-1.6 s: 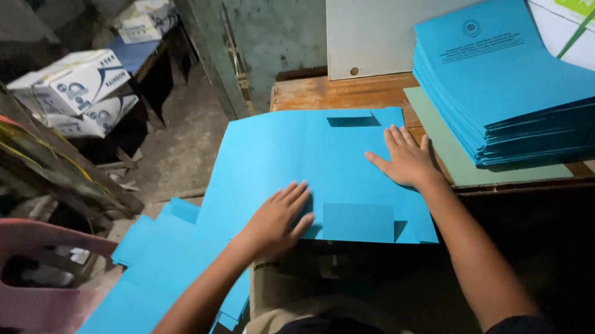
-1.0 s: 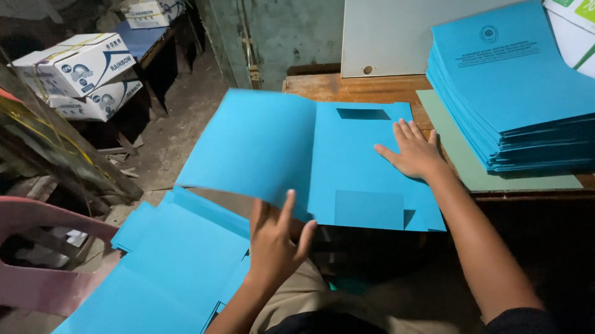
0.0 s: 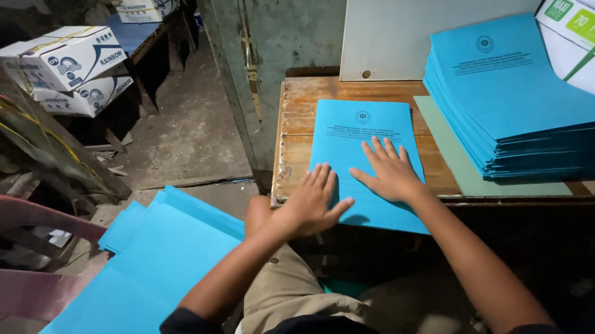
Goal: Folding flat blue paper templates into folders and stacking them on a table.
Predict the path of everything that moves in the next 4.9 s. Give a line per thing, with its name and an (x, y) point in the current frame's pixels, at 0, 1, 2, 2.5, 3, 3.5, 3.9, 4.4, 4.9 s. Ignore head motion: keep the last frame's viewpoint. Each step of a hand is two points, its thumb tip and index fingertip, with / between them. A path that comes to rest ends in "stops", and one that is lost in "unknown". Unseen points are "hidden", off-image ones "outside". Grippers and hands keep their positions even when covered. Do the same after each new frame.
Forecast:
blue paper folder: (365, 162) (359, 157) (352, 152) (354, 151) (350, 153) (351, 153) (354, 157) (356, 153) (360, 150)
left hand: (354, 205)/(333, 173) (343, 220)/(323, 172) (344, 223)/(311, 156) (343, 232)/(324, 169) (347, 229)/(331, 173) (372, 172)/(357, 147) (324, 115)/(303, 101) (361, 244)/(364, 195) (352, 218)/(359, 189)
right hand: (350, 172)/(364, 145) (340, 156)/(348, 138) (298, 145)/(297, 127) (324, 194)/(323, 172) (369, 183)/(386, 158) (372, 185)/(391, 159) (373, 185)/(392, 159) (374, 185)/(390, 155) (426, 206)/(422, 207)

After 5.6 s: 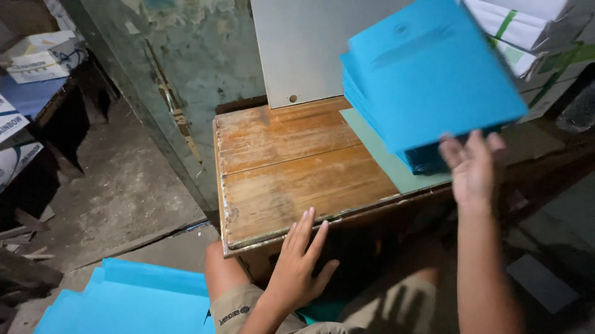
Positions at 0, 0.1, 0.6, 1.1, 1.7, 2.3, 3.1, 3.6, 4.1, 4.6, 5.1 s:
blue paper folder: (435, 76) (422, 86) stops
blue paper folder: (135, 306) (135, 306) (135, 306) (135, 306) outside outside (280, 204) (293, 198) (259, 203) (269, 199) (264, 182)
left hand: (336, 261)/(328, 223) (335, 258)/(327, 221) (313, 241)/(306, 214) (161, 303)/(130, 299) outside outside (314, 210)/(306, 183) (327, 207)/(315, 180) (325, 208)/(314, 180) (325, 207)/(313, 180) (322, 182)/(310, 162)
right hand: (473, 133)/(477, 133) (465, 142)/(493, 134) (359, 158)/(380, 129) (177, 301)/(167, 280) (188, 323)/(186, 302) (175, 310)/(176, 307) (372, 219)/(376, 216) (357, 224)/(346, 205) (312, 161)/(321, 149) (306, 156)/(319, 143) (332, 193)/(332, 185)

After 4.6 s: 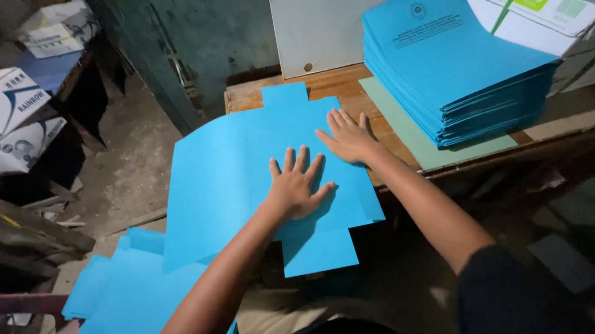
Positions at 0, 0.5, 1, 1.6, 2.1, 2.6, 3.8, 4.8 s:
blue paper folder: (270, 176) (265, 158) (255, 174) (246, 159) (247, 158) (269, 197) (282, 197) (271, 196)
left hand: (332, 184)/(321, 156) (330, 158)/(318, 137) (313, 278)/(308, 198) (303, 197)/(286, 148) (313, 213)/(309, 175) (322, 265)/(330, 227) (294, 131)/(294, 123) (295, 131)/(282, 116)
right hand: (313, 131)/(328, 116) (339, 170)/(340, 161) (343, 206)/(336, 165) (324, 195)/(336, 150) (333, 191)/(333, 148) (327, 150)/(337, 126) (356, 73)/(330, 92) (295, 125)/(310, 106)

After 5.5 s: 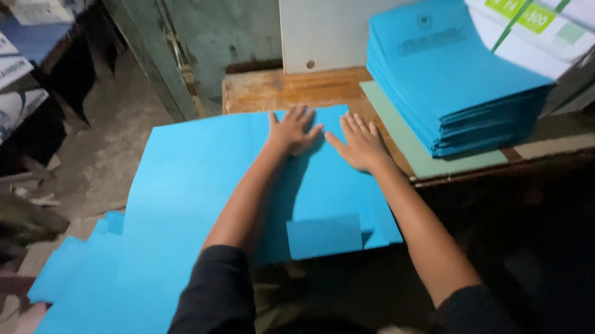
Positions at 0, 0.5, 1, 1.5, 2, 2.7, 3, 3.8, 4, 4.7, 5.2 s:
blue paper folder: (270, 190) (279, 178) (259, 178) (318, 175) (318, 165) (316, 171) (318, 169) (364, 146) (420, 66) (464, 62) (459, 62)
left hand: (321, 128)/(315, 114) (207, 190)/(180, 176) (180, 221)/(134, 185) (333, 259)/(337, 206) (298, 139)/(277, 120) (299, 242)/(274, 184) (286, 246)/(278, 198) (328, 235)/(321, 187) (377, 180)/(382, 135) (477, 121)/(451, 100) (481, 117)/(467, 100)
right hand: (325, 136)/(343, 121) (328, 129)/(341, 115) (325, 129)/(341, 112) (389, 93)/(365, 98) (314, 150)/(332, 126) (311, 152)/(333, 126) (314, 151)/(333, 126) (411, 136)/(372, 129) (449, 134)/(412, 120) (439, 153)/(415, 136) (436, 146)/(407, 135)

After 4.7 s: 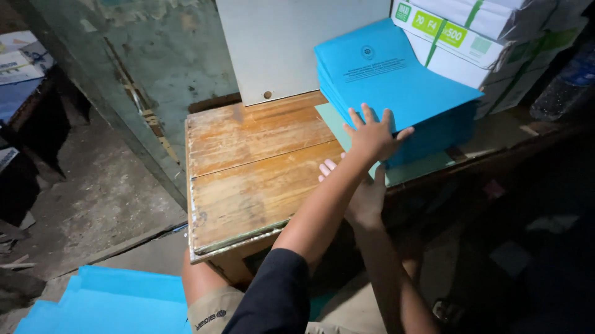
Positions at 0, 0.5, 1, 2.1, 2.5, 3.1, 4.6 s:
blue paper folder: (112, 308) (112, 308) (112, 308) (112, 308) (112, 308) outside outside
left hand: (411, 129)/(388, 112) (414, 125)/(403, 110) (414, 119)/(405, 105) outside outside outside outside
right hand: (377, 163)/(354, 150) (372, 157)/(346, 151) (371, 160)/(347, 149) (141, 330)/(139, 304) (160, 333)/(158, 303) outside/(159, 304) (149, 308)/(149, 297)

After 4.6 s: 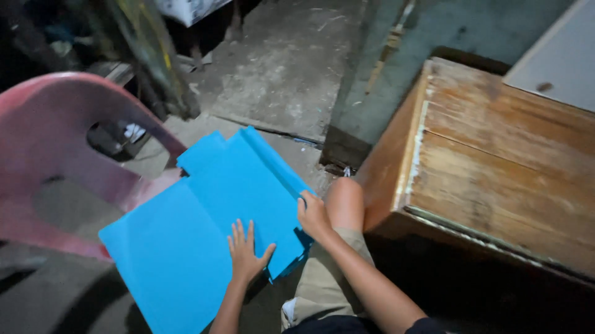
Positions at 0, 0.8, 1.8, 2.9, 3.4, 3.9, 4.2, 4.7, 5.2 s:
blue paper folder: (209, 227) (510, 178) (458, 183) (454, 186) (450, 181) (434, 181) (427, 179) (434, 179) (444, 183)
left hand: (274, 245)/(251, 220) (501, 231)/(515, 180) (526, 246)/(522, 203) (512, 148)/(490, 119) (504, 143)/(487, 120) (508, 151)/(485, 125) (503, 147)/(485, 119) (512, 149)/(485, 113) (512, 150)/(487, 117)
right hand: (298, 201)/(299, 192) outside (534, 164)/(548, 162) (539, 213)/(553, 195) (536, 207)/(547, 188) (512, 132)/(524, 121) (506, 128)/(512, 119) (514, 158)/(537, 147) (523, 203)/(541, 186)

